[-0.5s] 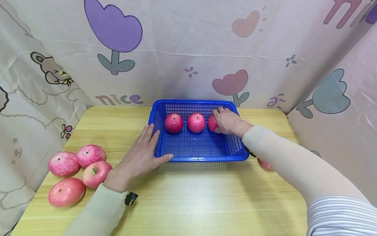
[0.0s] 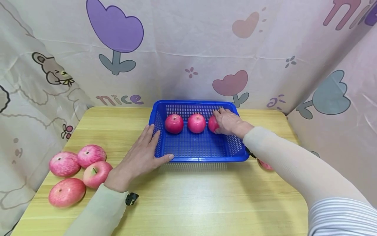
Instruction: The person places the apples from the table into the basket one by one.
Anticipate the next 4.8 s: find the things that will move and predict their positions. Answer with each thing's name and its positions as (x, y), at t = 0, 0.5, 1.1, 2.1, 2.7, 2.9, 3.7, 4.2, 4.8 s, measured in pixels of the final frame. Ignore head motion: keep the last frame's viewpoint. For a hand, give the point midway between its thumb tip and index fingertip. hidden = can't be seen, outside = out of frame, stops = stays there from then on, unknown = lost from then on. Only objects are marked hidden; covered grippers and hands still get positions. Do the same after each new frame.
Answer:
pink striped apple: (266, 163) (266, 163) (266, 163) (266, 163) (266, 163) (271, 160) (270, 159) (269, 145) (226, 128)
right hand: (211, 122) (212, 121) (224, 115) (264, 135) (274, 152) (272, 156) (269, 157) (268, 141) (223, 125)

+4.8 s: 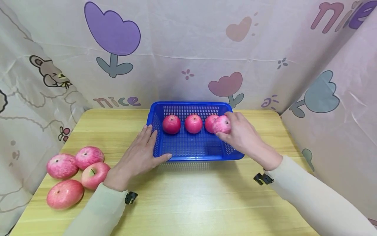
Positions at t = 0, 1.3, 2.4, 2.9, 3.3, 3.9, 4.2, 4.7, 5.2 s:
pink striped apple: (222, 126) (185, 136) stops
right hand: (220, 124) (180, 136) (178, 135) (178, 135) (179, 136) (180, 137) (180, 136) (180, 136) (184, 131)

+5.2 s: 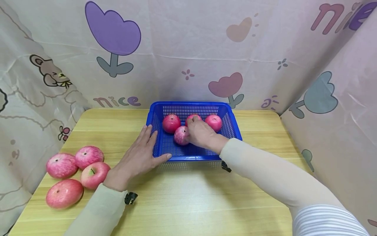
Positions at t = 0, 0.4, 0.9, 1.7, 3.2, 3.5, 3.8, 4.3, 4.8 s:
right hand: (184, 132) (191, 125) (215, 124) (227, 134) (222, 141) stops

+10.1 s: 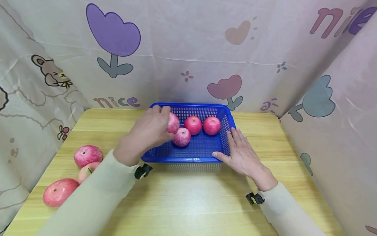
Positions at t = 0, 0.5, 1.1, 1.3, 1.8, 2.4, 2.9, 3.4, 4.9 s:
pink striped apple: (170, 123) (195, 130) (202, 137) stops
left hand: (166, 122) (192, 127) (204, 134) (205, 137) (205, 138) (207, 137) (206, 136) (206, 137) (179, 127)

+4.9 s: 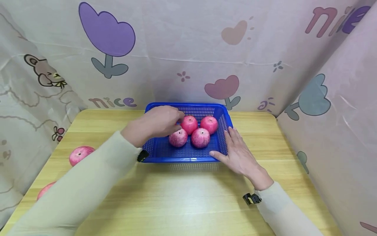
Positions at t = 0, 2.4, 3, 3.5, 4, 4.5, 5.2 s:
smooth pinkish-red apple: (47, 191) hidden (62, 176) (58, 173) (69, 154) (105, 138) (152, 136)

